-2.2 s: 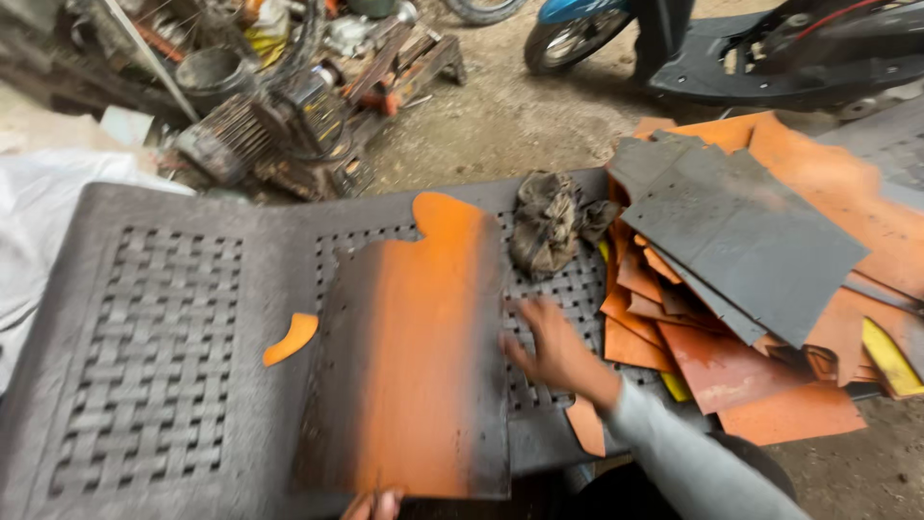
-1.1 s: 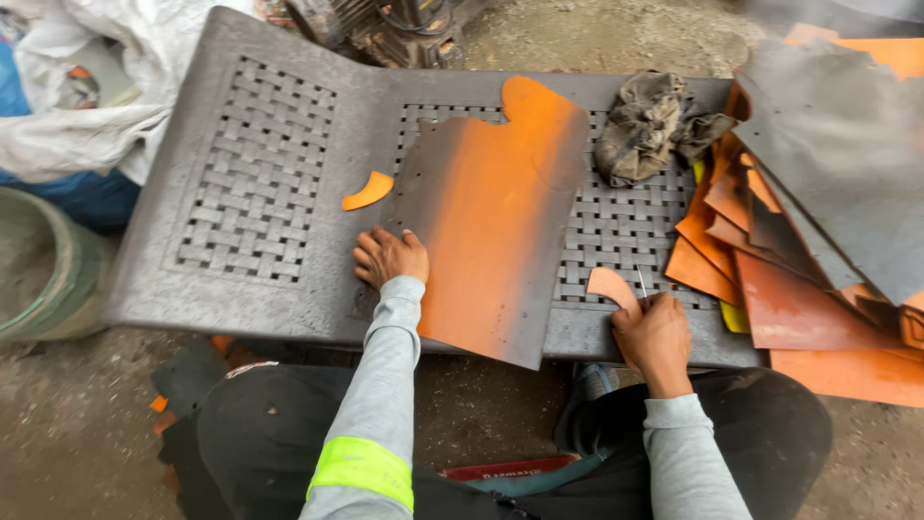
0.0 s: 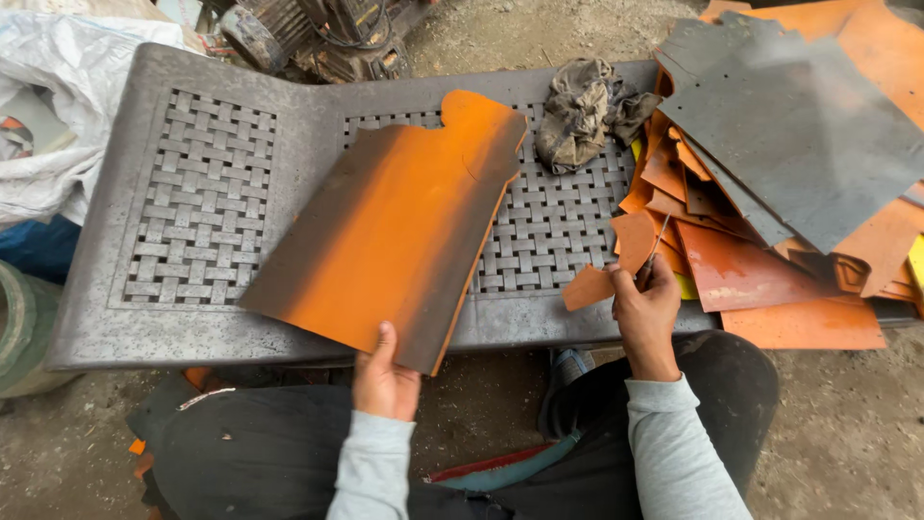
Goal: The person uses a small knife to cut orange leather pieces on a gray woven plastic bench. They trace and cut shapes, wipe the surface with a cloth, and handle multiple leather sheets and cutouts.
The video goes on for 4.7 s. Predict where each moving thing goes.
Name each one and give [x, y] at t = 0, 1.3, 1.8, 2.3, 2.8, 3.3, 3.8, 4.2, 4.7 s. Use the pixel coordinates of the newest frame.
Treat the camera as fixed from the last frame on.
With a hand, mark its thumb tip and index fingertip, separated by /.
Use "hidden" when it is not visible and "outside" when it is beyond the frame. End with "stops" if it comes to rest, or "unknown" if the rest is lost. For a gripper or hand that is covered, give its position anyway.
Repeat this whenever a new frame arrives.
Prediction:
large orange and gray sheet: [397, 238] [490, 278] [491, 265] stops
curved salmon-orange template with a notch: [624, 257] [495, 279] [379, 274] [387, 277] [387, 277] [370, 274] stops
thin pointed tool with a brown handle: [651, 260] [532, 287] [398, 281] [477, 250] [448, 277] [393, 283] stops
left hand: [383, 328]/[386, 307] [367, 301]/[357, 306] [344, 260]/[338, 246] [343, 252]/[344, 238] [337, 250]/[340, 233] stops
right hand: [615, 262]/[624, 268] [507, 285]/[507, 271] [405, 286]/[385, 265] [475, 290]/[469, 243] [428, 274]/[426, 268] [370, 322]/[378, 289] [366, 328]/[370, 283] stops

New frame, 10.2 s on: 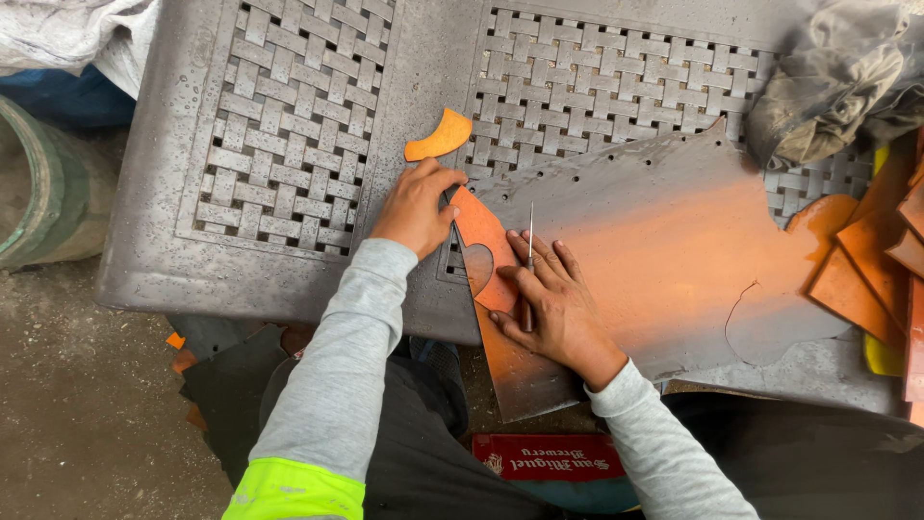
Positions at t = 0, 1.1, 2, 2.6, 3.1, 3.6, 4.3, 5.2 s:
thin pointed tool with a brown handle: [530, 266] [578, 228] [527, 189] [526, 187] [520, 187] [569, 280] [548, 396] [518, 359]
left hand: [455, 212]/[463, 182] [492, 302]/[473, 223] [498, 304]/[476, 219] stops
right hand: [496, 315]/[506, 274] [556, 233]/[540, 216] [514, 178]/[504, 186] [510, 173]/[505, 183] [494, 169]/[516, 186] [547, 253]/[562, 282] [525, 356]/[523, 374] [499, 345]/[497, 337]

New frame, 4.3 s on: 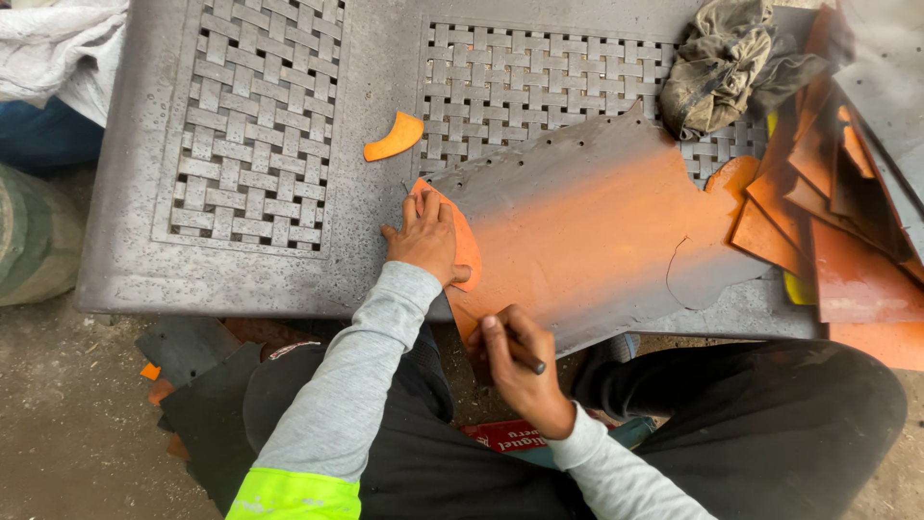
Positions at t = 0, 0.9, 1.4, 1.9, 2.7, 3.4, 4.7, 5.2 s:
curved salmon-orange template with a notch: [462, 234] [463, 234] [457, 231] [458, 229] [440, 207] [434, 220] [439, 208] [439, 200]
thin pointed tool with a brown handle: [513, 348] [483, 318] [622, 312] [680, 287] [596, 152] [388, 149] [433, 101] [478, 181]
left hand: [467, 280]/[442, 207] [464, 279]/[443, 210] [462, 280]/[436, 207] [469, 279]/[429, 201] [471, 247]/[453, 217] [486, 225]/[458, 208] [479, 227]/[463, 222] [476, 253]/[448, 213]
right hand: [489, 315]/[489, 332] [465, 308]/[462, 301] [586, 297]/[572, 294] [661, 286]/[666, 274] [557, 133]/[565, 165] [387, 168]/[403, 158] [426, 110]/[420, 110] [460, 199]/[460, 191]

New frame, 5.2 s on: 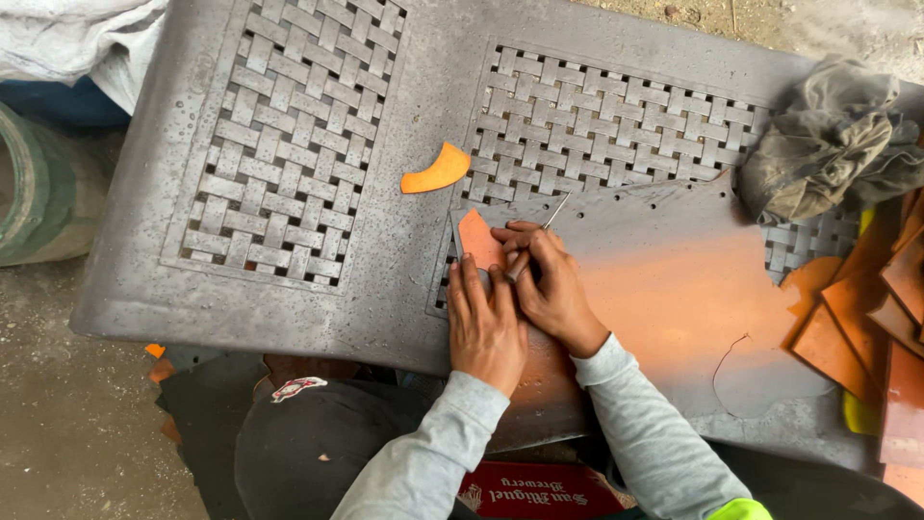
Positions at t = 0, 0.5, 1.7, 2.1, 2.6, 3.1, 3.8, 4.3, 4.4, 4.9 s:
curved salmon-orange template with a notch: [485, 251] [484, 247] [495, 234] [493, 237] [512, 263] [503, 251] [494, 246] [483, 268] [482, 269] [481, 292]
thin pointed tool with a brown handle: [534, 241] [535, 242] [547, 227] [553, 221] [561, 245] [592, 211] [533, 210] [461, 208] [459, 208] [443, 214]
left hand: [515, 312]/[492, 266] [514, 316]/[490, 262] [520, 301]/[499, 257] [521, 308]/[500, 262] [544, 322]/[521, 276] [532, 302]/[519, 267] [533, 299]/[515, 269] [534, 296]/[519, 259] [536, 292]/[520, 259] [539, 290]/[527, 262]
right hand: [510, 257]/[512, 249] [504, 264]/[513, 250] [517, 251]/[523, 236] [521, 256]/[529, 241] [536, 279]/[541, 255] [573, 209]/[565, 186] [500, 212]/[502, 200] [441, 222]/[473, 225] [442, 222]/[472, 225] [430, 234]/[452, 225]

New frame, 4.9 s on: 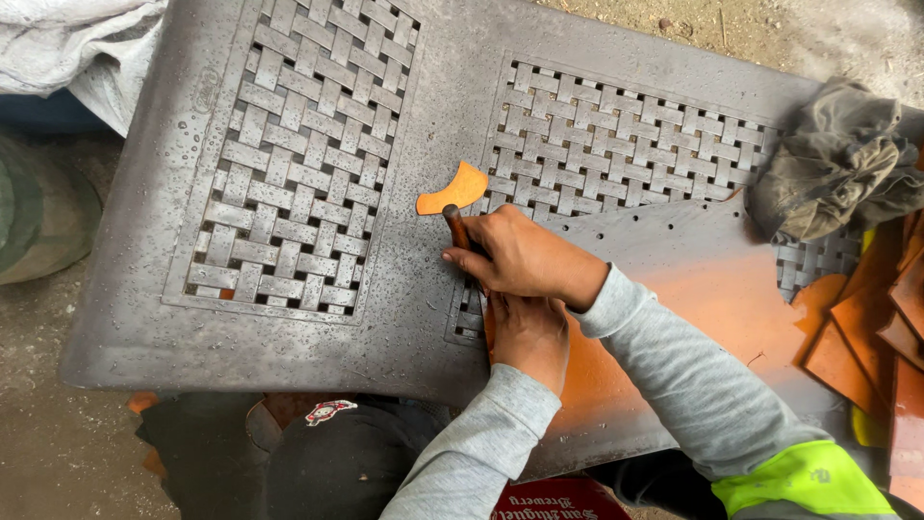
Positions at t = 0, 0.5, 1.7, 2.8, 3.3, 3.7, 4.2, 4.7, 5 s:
curved salmon-orange template with a notch: [489, 315] [494, 269] [490, 270] [516, 288] [507, 278] [507, 286] [510, 286] [508, 285] [514, 291]
thin pointed tool with a brown handle: [462, 238] [506, 174] [530, 158] [555, 308] [534, 342] [561, 314] [549, 307] [530, 281] [552, 300]
left hand: [550, 314]/[537, 284] [543, 307]/[526, 283] [539, 301]/[522, 280] [528, 343]/[491, 267] [509, 333]/[488, 265] [518, 333]/[482, 265] [530, 342]/[487, 265] stops
right hand: [449, 260]/[470, 250] [481, 184]/[500, 203] [512, 167]/[516, 175] [546, 313]/[544, 303] [524, 344]/[539, 336] [528, 319]/[534, 330] [532, 308]/[546, 326] [517, 292]/[532, 284] [540, 311]/[534, 299]

